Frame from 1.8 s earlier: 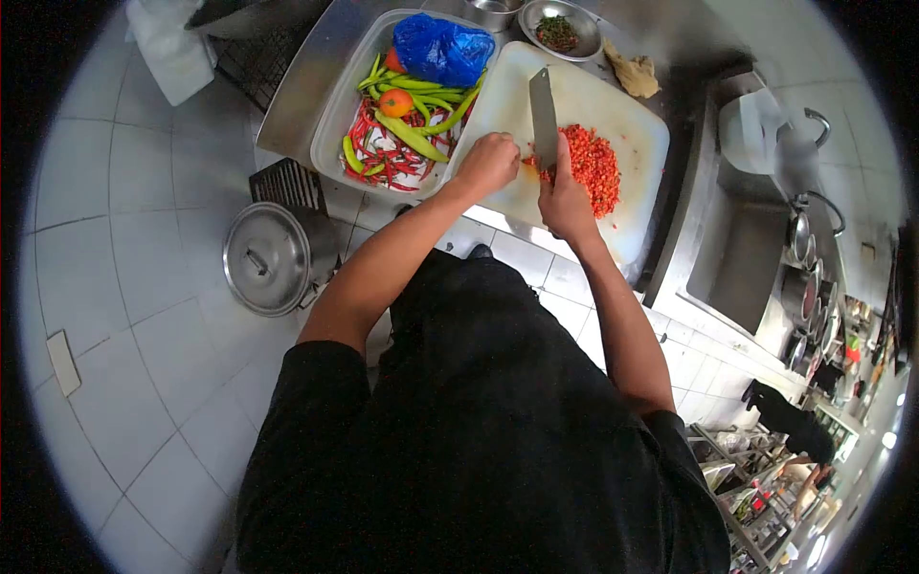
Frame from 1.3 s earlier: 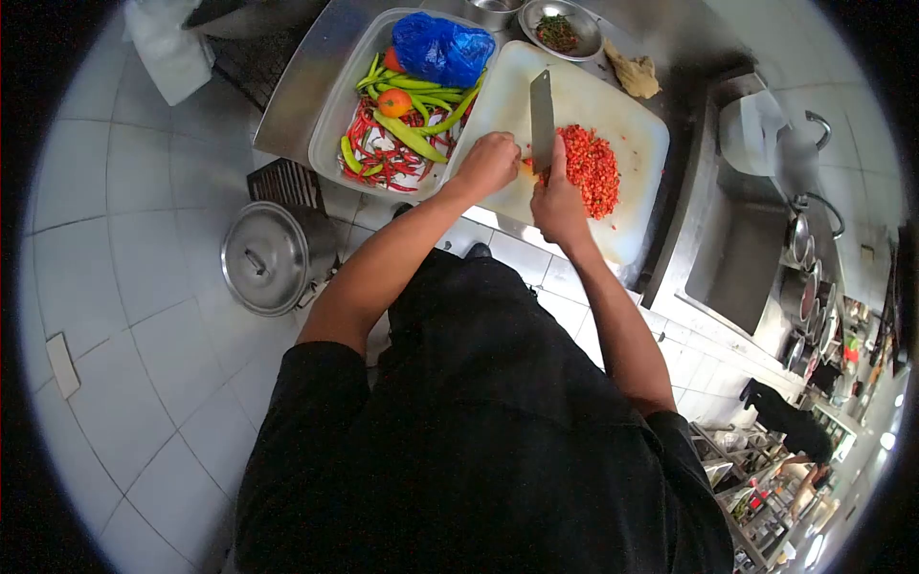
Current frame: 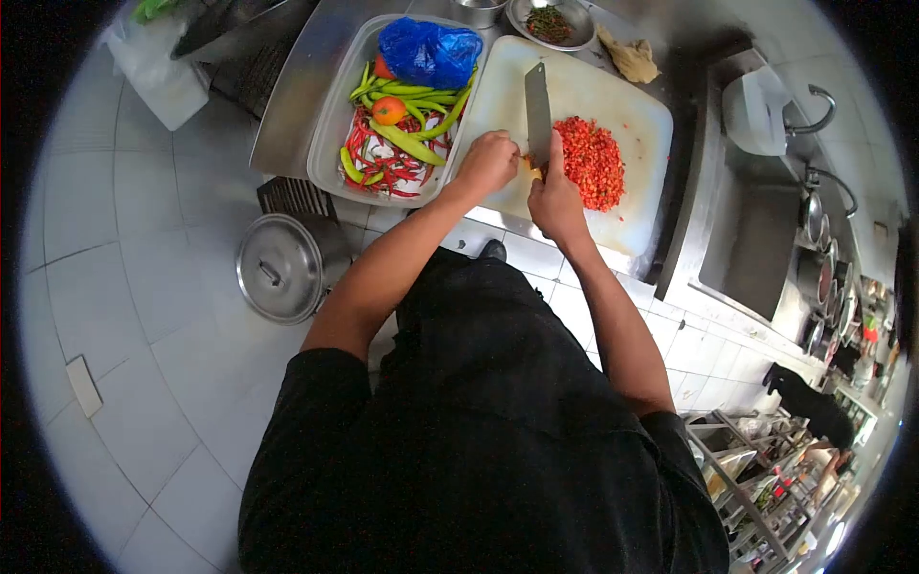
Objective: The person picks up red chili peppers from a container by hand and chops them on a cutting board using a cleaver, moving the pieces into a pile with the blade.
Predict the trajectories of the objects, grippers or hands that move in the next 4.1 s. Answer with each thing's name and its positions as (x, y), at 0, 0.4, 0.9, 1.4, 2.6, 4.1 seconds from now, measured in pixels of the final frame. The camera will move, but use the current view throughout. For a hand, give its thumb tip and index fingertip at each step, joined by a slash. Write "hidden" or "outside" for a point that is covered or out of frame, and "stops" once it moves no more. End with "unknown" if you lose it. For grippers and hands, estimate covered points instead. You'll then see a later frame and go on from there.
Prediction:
steel cleaver: (538, 109) (541, 106) (541, 108) (538, 108) (561, 136) (551, 128)
red chili pepper: hidden hidden hidden hidden (369, 121) (522, 172)
left hand: (513, 157)/(514, 158) (521, 131)/(523, 133) outside (364, 131)/(365, 125) (363, 128)/(356, 122) (502, 165)/(503, 164)
right hand: (540, 184)/(561, 134) (538, 187)/(563, 139) (537, 186)/(560, 139) (534, 188)/(556, 136) (555, 211)/(580, 167) (558, 198)/(575, 148)

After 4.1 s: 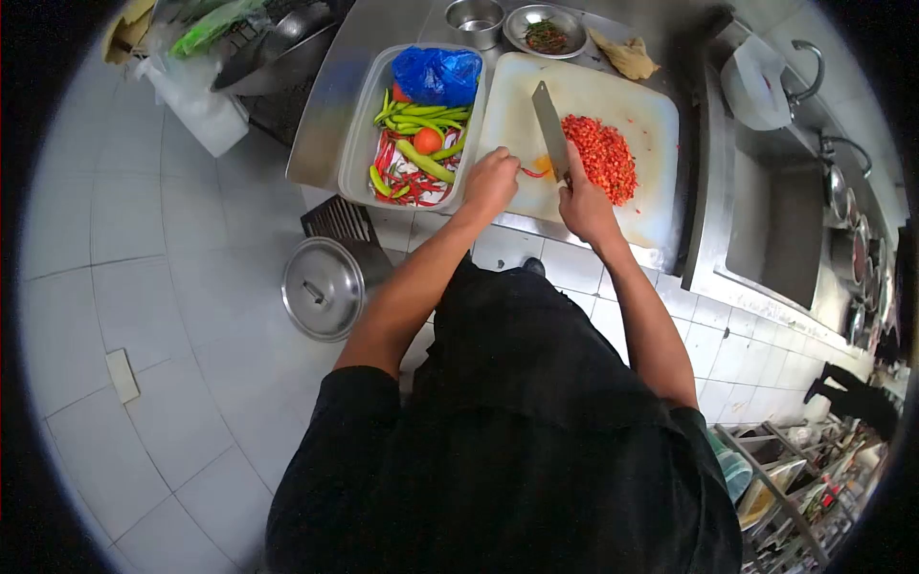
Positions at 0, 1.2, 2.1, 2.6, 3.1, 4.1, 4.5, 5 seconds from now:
steel cleaver: (550, 126) (536, 122) (535, 115) (534, 114) (528, 118) (526, 120) (530, 118) (533, 113)
left hand: (514, 169)/(516, 168) (518, 173)/(517, 175) (522, 173)/(519, 173) (523, 168)/(522, 172) (526, 169)/(524, 172) (523, 171)/(524, 172) (523, 167)/(521, 171) (538, 11)/outside
right hand: (567, 192)/(575, 142) (556, 192)/(562, 143) (553, 182)/(561, 133) (553, 178)/(561, 127) (545, 190)/(554, 141) (540, 188)/(551, 137) (543, 189)/(557, 139) (545, 191)/(557, 142)

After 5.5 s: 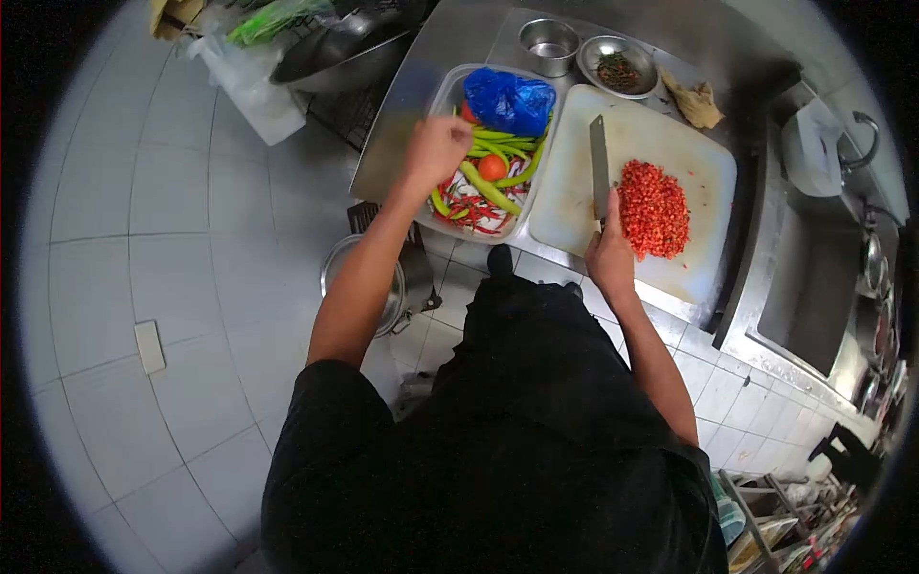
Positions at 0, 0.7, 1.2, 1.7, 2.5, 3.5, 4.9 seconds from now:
steel cleaver: (599, 162) (602, 166) (628, 180) (620, 173) (611, 157) (607, 161) (603, 159)
red chili pepper: hidden hidden (596, 186) (597, 203) stops
left hand: (468, 139)/(467, 133) (454, 194)/(451, 190) (572, 180)/(569, 171) (579, 208)/(577, 206) (579, 206)/(579, 207) (581, 208)/(583, 210) (585, 204)/(587, 206)
right hand: (600, 238)/(618, 191) (599, 237)/(621, 194) (622, 251)/(643, 209) (619, 242)/(638, 201) (615, 226)/(631, 180) (612, 233)/(628, 183) (609, 227)/(623, 180)

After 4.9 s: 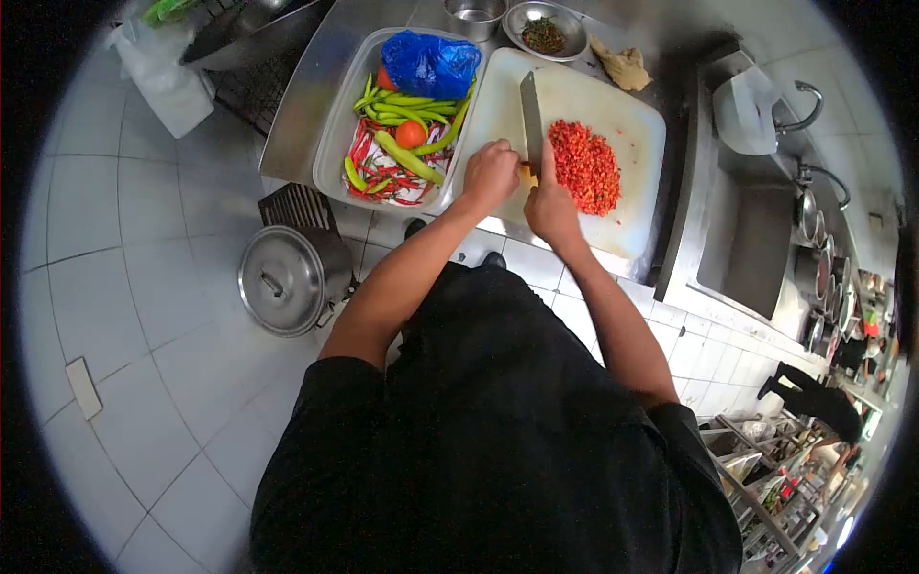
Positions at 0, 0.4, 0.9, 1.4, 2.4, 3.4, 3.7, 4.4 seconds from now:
steel cleaver: (531, 118) (529, 115) (533, 113) (533, 114) (531, 113) (548, 130) (556, 131) (552, 121)
red chili pepper: hidden hidden hidden hidden hidden hidden (496, 145) (515, 166)
left hand: (512, 166)/(514, 168) (510, 165)/(511, 167) (510, 166)/(511, 168) (518, 148)/(515, 151) (371, 153)/(362, 144) (360, 142)/(353, 136) (492, 156)/(489, 143) (500, 171)/(501, 166)
right hand: (539, 187)/(553, 138) (535, 192)/(550, 141) (541, 176)/(555, 124) (539, 190)/(556, 138) (535, 195)/(546, 140) (543, 205)/(565, 157) (553, 203)/(574, 159) (552, 192)/(573, 149)

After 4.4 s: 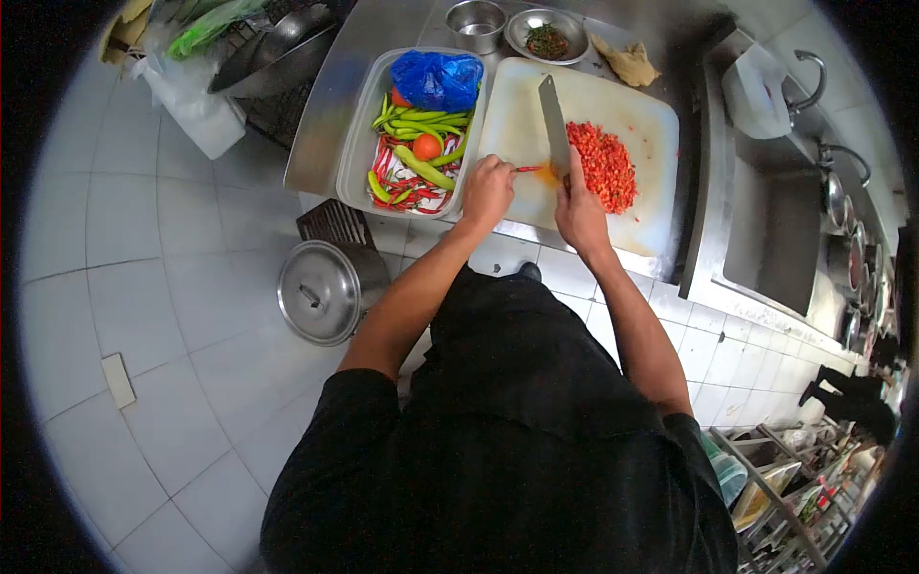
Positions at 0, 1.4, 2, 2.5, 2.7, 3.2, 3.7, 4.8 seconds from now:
steel cleaver: (554, 122) (541, 119) stops
left hand: (513, 176)/(513, 171) (522, 177)/(521, 179) (524, 169)/(525, 172) (525, 167)/(524, 169) (524, 171)/(525, 173) (524, 165)/(524, 167) (525, 174)/(526, 174) (410, 111)/(404, 105)
right hand: (562, 191)/(578, 148) (558, 188)/(567, 139) (553, 191)/(564, 140) (555, 180)/(564, 129) (548, 191)/(560, 140) (547, 178)/(559, 128) (538, 189)/(554, 142) (544, 188)/(560, 140)

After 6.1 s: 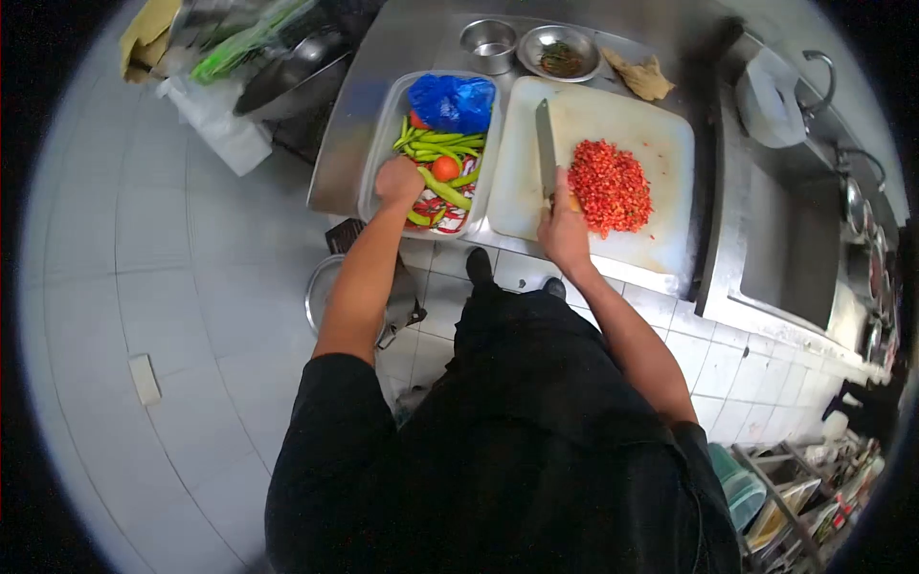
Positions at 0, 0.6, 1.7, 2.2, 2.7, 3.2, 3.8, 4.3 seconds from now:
steel cleaver: (546, 145) (566, 144) (568, 144) (566, 145) (566, 144) (554, 142) (552, 141) (547, 138)
left hand: (412, 171)/(406, 170) (393, 148)/(386, 148) (526, 205)/(518, 186) (512, 186)/(511, 176) (517, 195)/(518, 192) stops
right hand: (548, 207)/(568, 164) (577, 220)/(589, 173) (578, 220)/(590, 172) (580, 215)/(590, 167) (581, 207)/(591, 163) (578, 201)/(580, 154) (572, 202)/(575, 151) (569, 206)/(571, 157)

